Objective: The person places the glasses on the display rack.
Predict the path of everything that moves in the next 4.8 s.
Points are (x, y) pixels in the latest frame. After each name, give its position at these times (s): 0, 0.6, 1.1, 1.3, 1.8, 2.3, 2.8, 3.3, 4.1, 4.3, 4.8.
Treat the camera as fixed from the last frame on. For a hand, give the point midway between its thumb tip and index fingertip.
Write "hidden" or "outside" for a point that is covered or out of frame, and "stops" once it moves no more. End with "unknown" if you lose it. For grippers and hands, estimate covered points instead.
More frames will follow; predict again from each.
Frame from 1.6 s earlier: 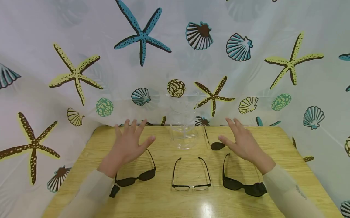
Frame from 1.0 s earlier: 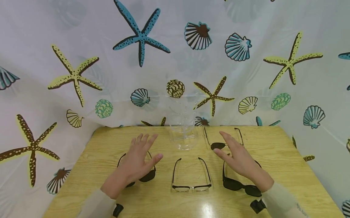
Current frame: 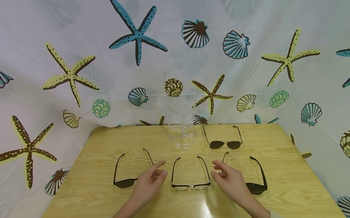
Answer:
black half-rim eyeglasses with clear lenses: (191, 186) (191, 186) (191, 186) (191, 186) (190, 186) (189, 184) (190, 176) (188, 161) (187, 147) (186, 145) (187, 140)
left hand: (159, 160) (161, 167) (165, 168) (166, 169) (166, 172) (165, 169) (165, 164) (163, 151) (163, 140) (163, 138) (165, 134)
right hand: (197, 160) (193, 173) (194, 172) (194, 172) (194, 171) (193, 167) (193, 159) (191, 147) (188, 134) (187, 133) (188, 129)

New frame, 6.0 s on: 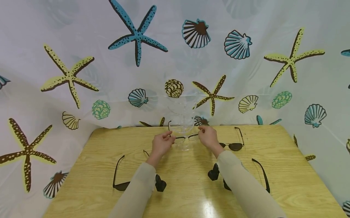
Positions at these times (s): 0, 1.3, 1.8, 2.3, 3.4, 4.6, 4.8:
left hand: (165, 131) (164, 128) (164, 129) (164, 130) (160, 133) (118, 154) (114, 158)
right hand: (187, 126) (186, 125) (185, 125) (185, 127) (185, 129) (156, 150) (152, 154)

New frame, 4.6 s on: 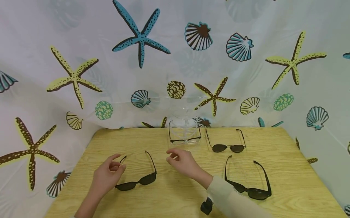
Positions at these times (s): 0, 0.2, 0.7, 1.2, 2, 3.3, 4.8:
slim black sunglasses: (137, 182) (137, 182) (137, 182) (137, 183) (140, 182) (161, 172) (181, 160)
left hand: (120, 154) (116, 158) (114, 165) (115, 168) (118, 167) (137, 153) (155, 143)
right hand: (158, 150) (154, 154) (147, 160) (145, 164) (147, 163) (166, 151) (185, 142)

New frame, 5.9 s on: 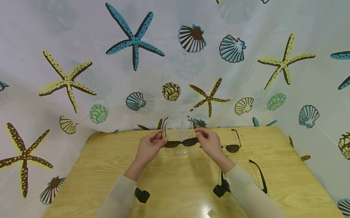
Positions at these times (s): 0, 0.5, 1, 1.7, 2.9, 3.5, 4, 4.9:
slim black sunglasses: (181, 142) (182, 137) (183, 134) stops
left hand: (158, 131) (159, 126) (161, 124) (160, 122) (160, 123) (160, 123) (155, 128) (198, 158)
right hand: (184, 129) (183, 125) (184, 123) (183, 122) unknown

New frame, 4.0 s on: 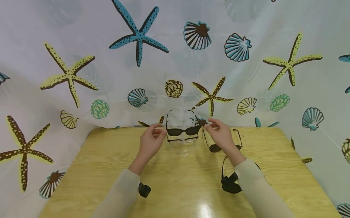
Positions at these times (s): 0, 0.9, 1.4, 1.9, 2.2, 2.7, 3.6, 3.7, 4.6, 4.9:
thick-framed black sunglasses: (235, 187) (235, 187) (235, 187) (248, 189) (251, 186) (248, 184) (229, 170) (226, 170) (206, 162) (201, 157)
left hand: (157, 125) (200, 157) (210, 163) (213, 166) (215, 167) (214, 165) (194, 153) (192, 152) (174, 145) (169, 141)
right hand: (194, 121) (236, 151) (252, 170) (247, 176) (248, 176) (247, 175) (227, 156) (225, 155) (207, 147) (203, 143)

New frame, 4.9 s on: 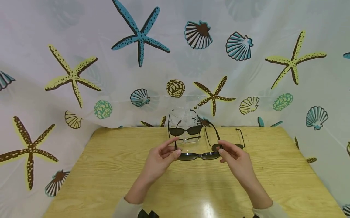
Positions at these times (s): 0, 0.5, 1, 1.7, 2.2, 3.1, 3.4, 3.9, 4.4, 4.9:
thick-framed black sunglasses: (200, 156) (193, 147) (192, 139) (187, 130) (186, 127) (186, 121) stops
left hand: (171, 141) (165, 133) (164, 127) (160, 120) (159, 117) (159, 113) stops
right hand: (205, 142) (199, 134) (196, 127) (192, 120) (191, 116) (191, 112) stops

